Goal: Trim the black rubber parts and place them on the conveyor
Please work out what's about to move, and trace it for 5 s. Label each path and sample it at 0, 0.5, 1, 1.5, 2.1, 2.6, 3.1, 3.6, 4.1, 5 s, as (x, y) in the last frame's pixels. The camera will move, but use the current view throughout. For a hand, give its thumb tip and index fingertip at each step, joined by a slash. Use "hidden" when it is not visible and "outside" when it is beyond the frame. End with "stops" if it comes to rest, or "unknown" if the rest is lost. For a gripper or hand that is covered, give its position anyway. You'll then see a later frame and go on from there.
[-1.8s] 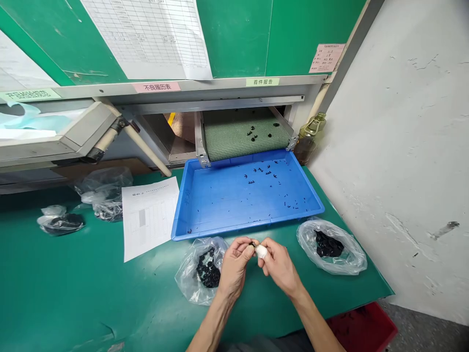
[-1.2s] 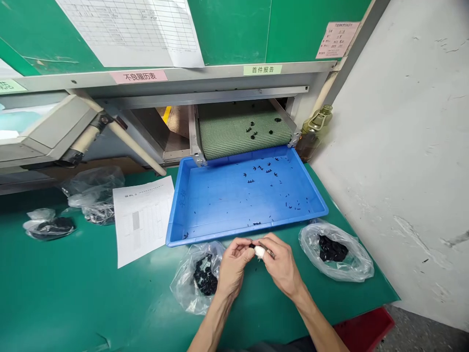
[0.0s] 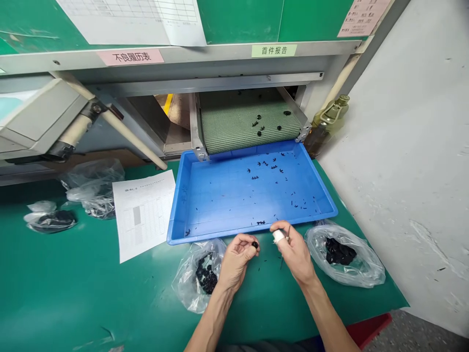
thin metal trimming tool with white grip: (281, 256) (289, 265) (297, 278) (283, 273) (279, 248) (276, 184) (260, 217) (265, 248) (293, 279) (257, 261)
small black rubber part: (255, 244) (255, 253) (271, 287) (249, 287) (242, 267) hidden hidden hidden hidden hidden
small black rubber part: (279, 128) (279, 128) (279, 128) (279, 128) (279, 128) (268, 171) (254, 223) (256, 255) (257, 264) (252, 264)
left hand: (257, 247)/(253, 242) (256, 256)/(251, 250) (273, 289)/(270, 283) (254, 287)/(251, 282) (246, 270)/(245, 263) (234, 247)/(240, 250) (247, 225)/(253, 225) (252, 250)/(256, 242) (254, 258)/(251, 254) (251, 260)/(249, 253)
right hand: (276, 234)/(272, 231) (283, 242)/(277, 234) (318, 248)/(309, 245) (278, 308)/(271, 318) (296, 261)/(275, 244) (283, 189)/(278, 188) (263, 226)/(256, 224) (276, 256)/(258, 251) (280, 273)/(258, 257) (271, 273)/(250, 261)

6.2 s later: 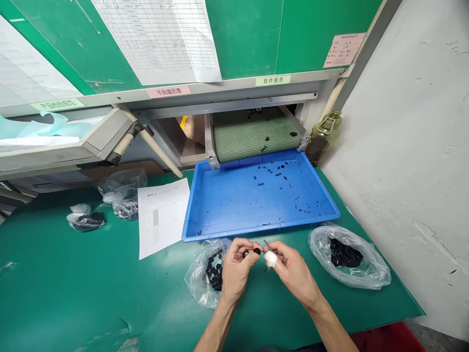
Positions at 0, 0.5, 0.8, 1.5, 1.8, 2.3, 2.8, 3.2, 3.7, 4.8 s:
thin metal trimming tool with white grip: (270, 248) (272, 260) (268, 266) (267, 265) (268, 260) (296, 253) (272, 238) (273, 229) (295, 218) (276, 265)
small black rubber part: (257, 251) (233, 263) (214, 272) hidden hidden hidden hidden hidden hidden hidden
small black rubber part: (267, 139) (267, 139) (267, 139) (267, 139) (267, 139) (267, 139) (267, 139) (267, 139) (275, 175) (260, 259)
left hand: (258, 252)/(251, 248) (228, 257)/(232, 260) (210, 269)/(214, 264) (202, 269)/(209, 266) (210, 267)/(214, 261) (287, 269)/(291, 271) (273, 234)/(274, 242) (271, 206)/(273, 210) (274, 180)/(277, 180) (257, 256)/(257, 248)
right hand: (267, 253)/(262, 256) (273, 267)/(267, 268) (270, 274)/(266, 277) (269, 275)/(264, 275) (268, 268)/(266, 272) (303, 227)/(292, 225) (281, 247)/(269, 245) (286, 238)/(272, 228) (299, 221)/(291, 216) (282, 267)/(268, 261)

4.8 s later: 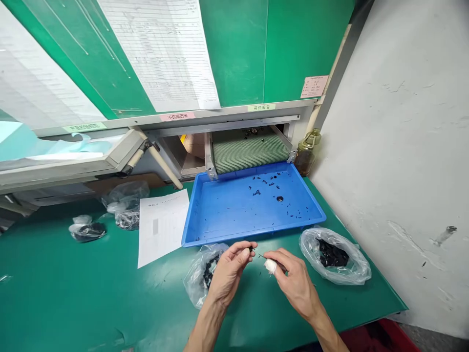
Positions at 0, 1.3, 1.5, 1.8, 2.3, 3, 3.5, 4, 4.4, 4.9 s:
thin metal trimming tool with white grip: (267, 259) (274, 277) (274, 277) (274, 278) (258, 267) (262, 276) (265, 287) (268, 300) (281, 276) (275, 247)
small black rubber part: (251, 248) (238, 262) (238, 262) (239, 261) (240, 257) (246, 248) (249, 251) (248, 252) (247, 249) (251, 250)
left hand: (250, 251)/(250, 245) (246, 265)/(243, 258) (246, 265)/(244, 259) (246, 265)/(246, 260) (245, 262)/(246, 258) (252, 254)/(251, 251) (254, 256)/(253, 252) (255, 259)/(254, 254) (253, 256)/(250, 250) (256, 256)/(255, 251)
right hand: (272, 261)/(260, 256) (260, 270)/(246, 268) (261, 271)/(246, 268) (261, 270)/(248, 270) (256, 268)/(250, 275) (253, 254)/(253, 266) (257, 256)/(255, 263) (260, 264)/(259, 270) (293, 244)/(286, 249) (315, 235)/(298, 234)

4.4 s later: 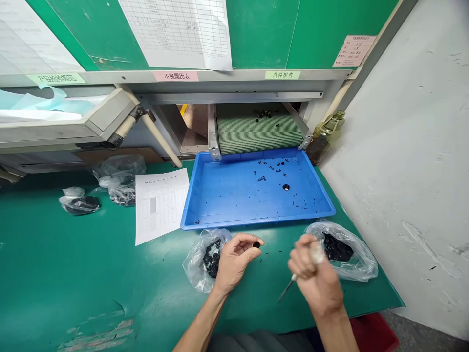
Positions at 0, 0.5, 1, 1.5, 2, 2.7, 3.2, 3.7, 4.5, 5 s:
thin metal trimming tool with white grip: (295, 277) (294, 248) (284, 294) (267, 262) (284, 270) (263, 246) (268, 247) (266, 245) (266, 250) (265, 254)
small black rubber part: (256, 244) (262, 248) (248, 245) (258, 256) (260, 254) (258, 244) (260, 246) (259, 247) (237, 257) hidden
left hand: (260, 249)/(257, 242) (265, 251)/(262, 244) (250, 245)/(250, 243) (262, 259)/(258, 249) (261, 256)/(259, 250) (260, 245)/(257, 238) (262, 247)/(262, 238) (260, 250)/(259, 243) (237, 260)/(240, 260) (213, 264)/(214, 261)
right hand: (311, 243)/(301, 247) (347, 240)/(326, 238) (286, 278)/(267, 278) (272, 265)/(261, 264) (273, 262)/(260, 263) (269, 251)/(259, 254) (270, 247)/(270, 262) (270, 251)/(265, 258) (274, 258)/(267, 259) (274, 263)/(266, 264)

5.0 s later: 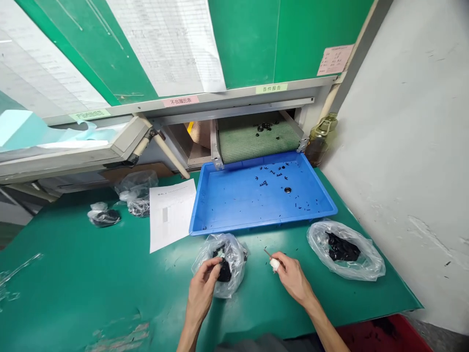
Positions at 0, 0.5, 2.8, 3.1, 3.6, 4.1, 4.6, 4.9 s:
thin metal trimming tool with white grip: (269, 254) (276, 246) hidden (286, 234) (285, 234) (273, 246) (267, 250) (264, 249)
small black rubber part: hidden hidden hidden (273, 177) (274, 229) (261, 242) (250, 243) (251, 242)
left hand: (219, 265)/(220, 262) (222, 247)/(221, 247) (267, 136)/(266, 137) (275, 176)/(270, 173) (280, 231)/(276, 224) (263, 244)/(269, 242) (248, 240)/(250, 240) (249, 241)/(251, 239)
right hand: (277, 263)/(270, 265) (286, 257)/(275, 249) unknown

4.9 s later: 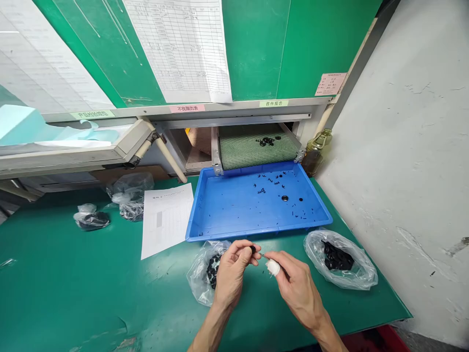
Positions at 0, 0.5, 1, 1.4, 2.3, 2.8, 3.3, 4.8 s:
thin metal trimming tool with white grip: (265, 256) (267, 258) (291, 274) (294, 276) (276, 261) (281, 271) (265, 252) (275, 254)
small black rubber part: (253, 249) (259, 253) (261, 255) (262, 254) (264, 248) (260, 249) (252, 251) hidden
left hand: (250, 248)/(253, 246) (258, 254)/(259, 245) (264, 260)/(259, 253) (263, 256)/(265, 251) (264, 254)/(265, 248) (260, 250)/(259, 246) (252, 249)/(255, 249) (301, 199)/(304, 197)
right hand: (275, 263)/(262, 258) (276, 263)/(261, 256) (278, 264)/(263, 261) (278, 266)/(265, 258) (271, 251)/(270, 265) (270, 249)/(267, 260) (269, 258)/(260, 256) (279, 260)/(272, 261)

